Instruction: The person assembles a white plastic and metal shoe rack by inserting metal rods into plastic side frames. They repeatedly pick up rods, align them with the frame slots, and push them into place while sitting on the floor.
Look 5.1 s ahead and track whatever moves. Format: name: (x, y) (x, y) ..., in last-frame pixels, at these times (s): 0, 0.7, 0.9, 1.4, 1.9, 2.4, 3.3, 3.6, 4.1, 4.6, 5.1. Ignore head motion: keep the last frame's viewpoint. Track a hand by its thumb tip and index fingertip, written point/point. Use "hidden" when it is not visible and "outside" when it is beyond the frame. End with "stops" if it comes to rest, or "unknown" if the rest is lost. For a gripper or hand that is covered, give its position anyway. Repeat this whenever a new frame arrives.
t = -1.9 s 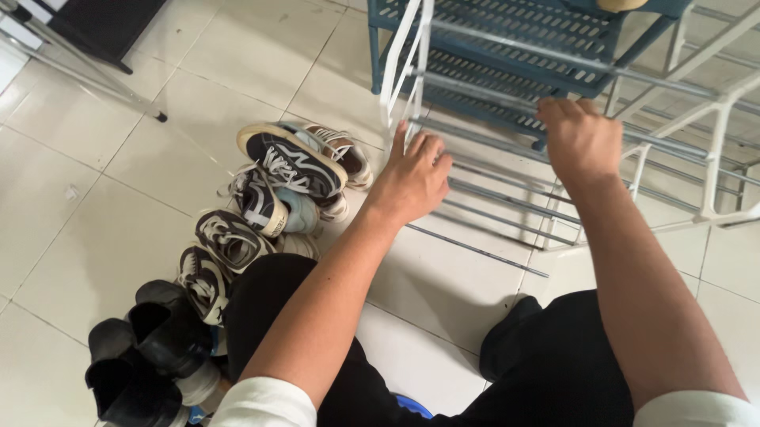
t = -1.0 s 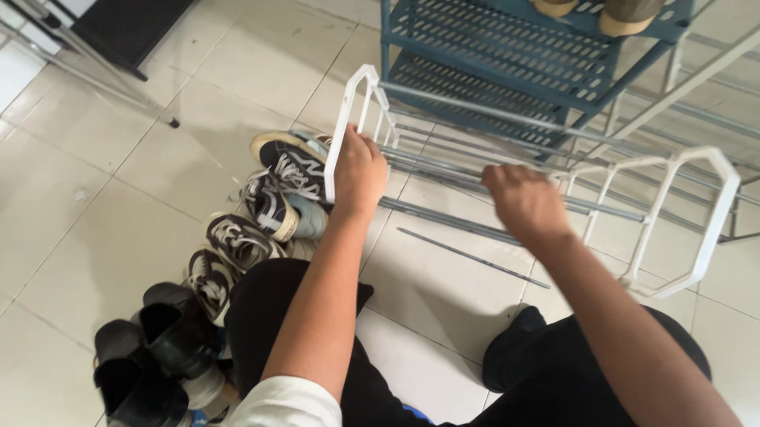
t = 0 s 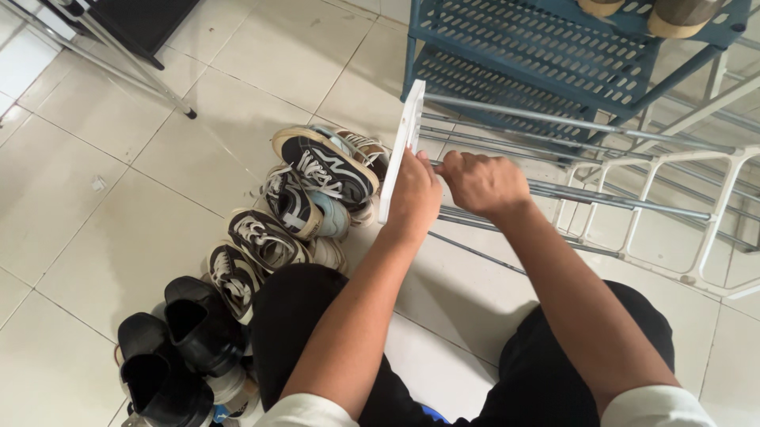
white plastic and metal shoe rack: (558, 184) (562, 189) (564, 195) (570, 189) (573, 188) (574, 204) (573, 207) (575, 204) (584, 205) (603, 209) (630, 233)
gray metal rod: (568, 192) (565, 198) (564, 202) (571, 197) (575, 198) (573, 211) (575, 221) (579, 218) (592, 224) (617, 220) (644, 245)
gray metal rod: (575, 123) (582, 132) (583, 138) (588, 133) (588, 133) (594, 148) (603, 155) (608, 150) (616, 150) (643, 156) (678, 180)
left hand: (424, 153)/(412, 150) (418, 153)/(415, 153) (420, 151)/(416, 151) (428, 149)/(426, 153) (421, 155)/(423, 153) (423, 155)/(422, 157) (427, 147)/(427, 145) (430, 145)/(432, 142) (434, 143)/(437, 140) (469, 138)/(465, 140) (501, 154)/(493, 152)
right hand: (442, 168)/(460, 172) (432, 177)/(428, 159) (435, 177)/(431, 163) (432, 180)/(433, 158) (438, 179)/(433, 161) (433, 175)/(429, 170) (441, 171)/(444, 168) (444, 169)/(449, 164) (447, 182)/(447, 186) (485, 172)/(486, 159) (535, 200)/(544, 190)

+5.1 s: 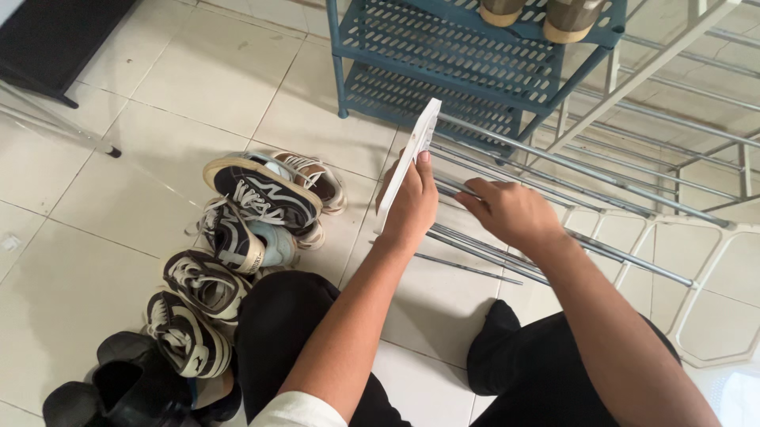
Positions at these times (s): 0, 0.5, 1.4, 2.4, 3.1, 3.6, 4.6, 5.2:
white plastic and metal shoe rack: (549, 223) (500, 193) (468, 191) (439, 199) (432, 191) (436, 190) (439, 192) (439, 185)
gray metal rod: (560, 234) (507, 206) (458, 191) (461, 198) (443, 193) (451, 194) (447, 194) (445, 188)
gray metal rod: (582, 170) (516, 138) (471, 123) (456, 133) (451, 124) (455, 125) (451, 126) (454, 119)
left hand: (424, 158)/(419, 157) (361, 146)/(358, 135) (387, 157)/(352, 125) (593, 204)/(585, 202) (578, 192)/(577, 196) (583, 195)/(593, 185) (584, 200)/(573, 201) (589, 190)/(572, 194)
right hand: (461, 200)/(469, 189) (407, 191)/(415, 169) (573, 227)/(604, 203) (588, 219)/(603, 224) (601, 209)/(611, 210) (603, 209)/(617, 205) (605, 200)/(615, 205) (605, 191)/(615, 199)

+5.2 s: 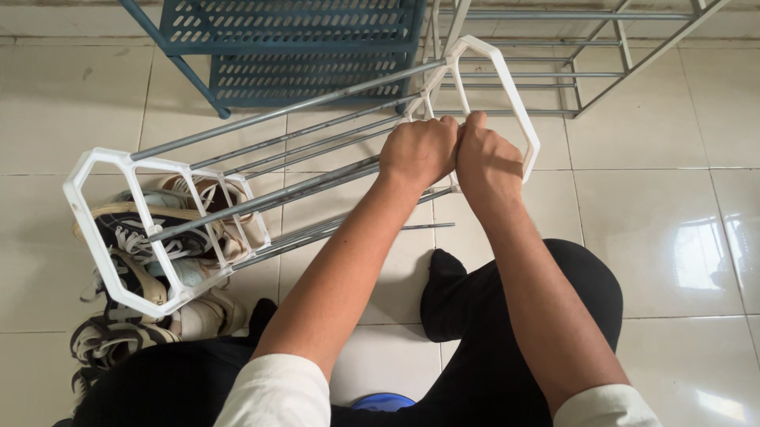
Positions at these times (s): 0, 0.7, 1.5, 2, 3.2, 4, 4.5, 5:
white plastic and metal shoe rack: (318, 176) (324, 177) (320, 180) (311, 173) (305, 142) stops
gray metal rod: (313, 181) (320, 182) (314, 172) (299, 175) (360, 170) (408, 179) (390, 212) (364, 232)
gray metal rod: (290, 109) (294, 111) (288, 112) (290, 110) (237, 62) (237, 62) hidden hidden
left hand: (451, 135)/(440, 143) (458, 123)/(454, 120) (449, 109)/(449, 105) (375, 155)/(372, 148) (280, 238)/(272, 193) (323, 238)/(289, 218) (297, 244)/(286, 246) (289, 248)/(275, 244)
right hand: (462, 132)/(476, 137) (472, 135)/(480, 135) (465, 131)/(481, 109) (424, 130)/(442, 100) (467, 122)/(464, 126) (542, 135)/(537, 135) (489, 163)/(505, 157) (450, 221)/(457, 216)

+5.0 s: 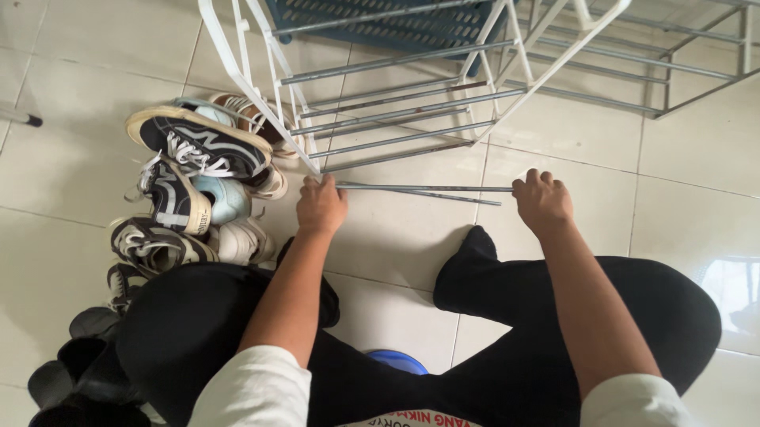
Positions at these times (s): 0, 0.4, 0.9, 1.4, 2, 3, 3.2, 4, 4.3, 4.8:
white plastic and metal shoe rack: (398, 77) (398, 77) (398, 77) (398, 77) (398, 77) (444, 102) (455, 114) (444, 139) (455, 138) (454, 156)
gray metal rod: (427, 187) (419, 191) (417, 175) (418, 178) (418, 178) (418, 178) (418, 178) hidden hidden hidden
gray metal rod: hidden hidden hidden hidden hidden (434, 24) (446, 39) (449, 63) (470, 64) (480, 97)
left hand: (342, 189)/(327, 182) (341, 200)/(337, 188) (350, 185)/(347, 181) (361, 189)/(354, 175) (378, 180)/(375, 169) (313, 57)/(253, 46) (301, 51)/(274, 57) (277, 37)/(285, 42) (275, 40)/(284, 37) (282, 45)/(290, 53)
right hand: (515, 195)/(522, 191) (499, 196)/(503, 196) (489, 197)/(501, 187) (480, 200)/(492, 184) (508, 90)/(519, 72) (547, 132)/(614, 91) (482, 137)/(508, 86) (311, 60)/(311, 55) (307, 70)/(311, 60) (300, 66)/(321, 72)

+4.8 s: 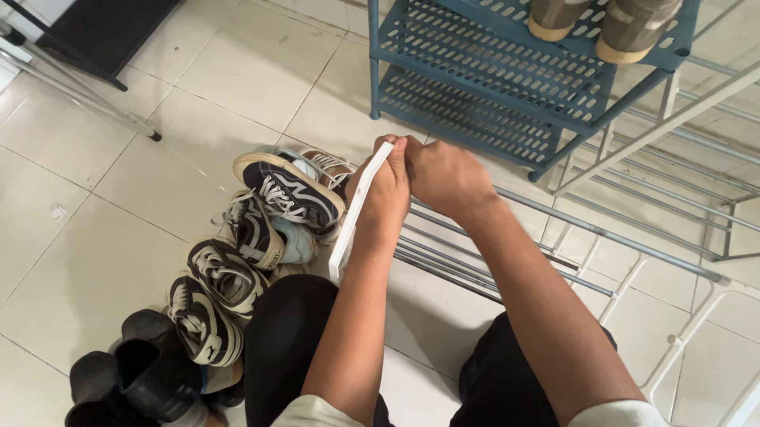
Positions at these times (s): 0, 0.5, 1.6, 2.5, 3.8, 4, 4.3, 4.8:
white plastic and metal shoe rack: (517, 255) (510, 249) (521, 237) (533, 260) (532, 263) (526, 263) (530, 258) (531, 258)
gray metal rod: (560, 217) (551, 215) (553, 203) (580, 260) (561, 236) (560, 241) (567, 225) (574, 227)
left hand: (401, 139)/(399, 142) (400, 135)/(390, 139) (402, 137)/(399, 144) (443, 162)/(429, 159) (416, 148)/(411, 145) (412, 151)/(411, 146) (409, 152)/(404, 153) (407, 155)/(404, 156)
right hand: (403, 153)/(414, 160) (420, 164)/(421, 156) (411, 161)/(415, 157) (442, 178)/(440, 197) (419, 175)/(419, 156) (419, 169)/(424, 160) (417, 172)/(424, 169) (412, 180)/(419, 175)

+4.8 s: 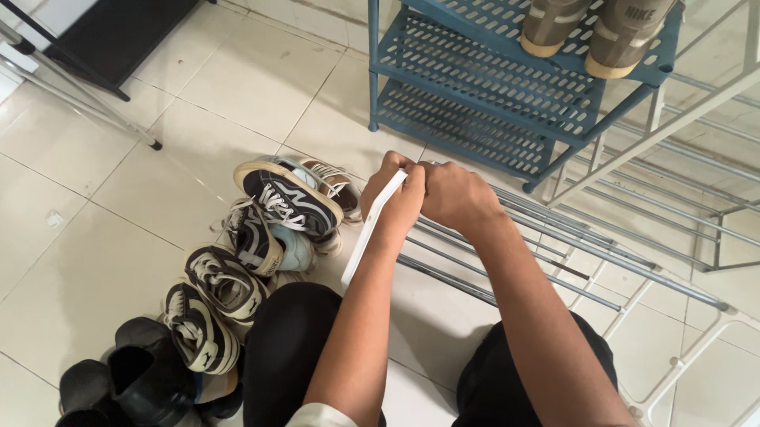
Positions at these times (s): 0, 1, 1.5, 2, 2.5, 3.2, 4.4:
white plastic and metal shoe rack: (528, 267) (525, 255) (515, 238) (524, 247) (516, 246) (521, 238) (509, 225)
gray metal rod: (570, 237) (559, 227) (560, 212) (574, 217) (560, 214) (532, 182) (528, 171)
left hand: (413, 165)/(410, 166) (416, 156)/(410, 156) (409, 147)/(414, 150) (423, 163)/(421, 147) (405, 149)/(406, 143) (424, 158)/(381, 132) (457, 189)/(401, 142)
right hand: (417, 188)/(423, 184) (413, 168)/(425, 173) (406, 176)/(433, 177) (431, 169)/(440, 158) (476, 195)/(514, 152) (525, 185)/(541, 192) (654, 243)/(703, 238)

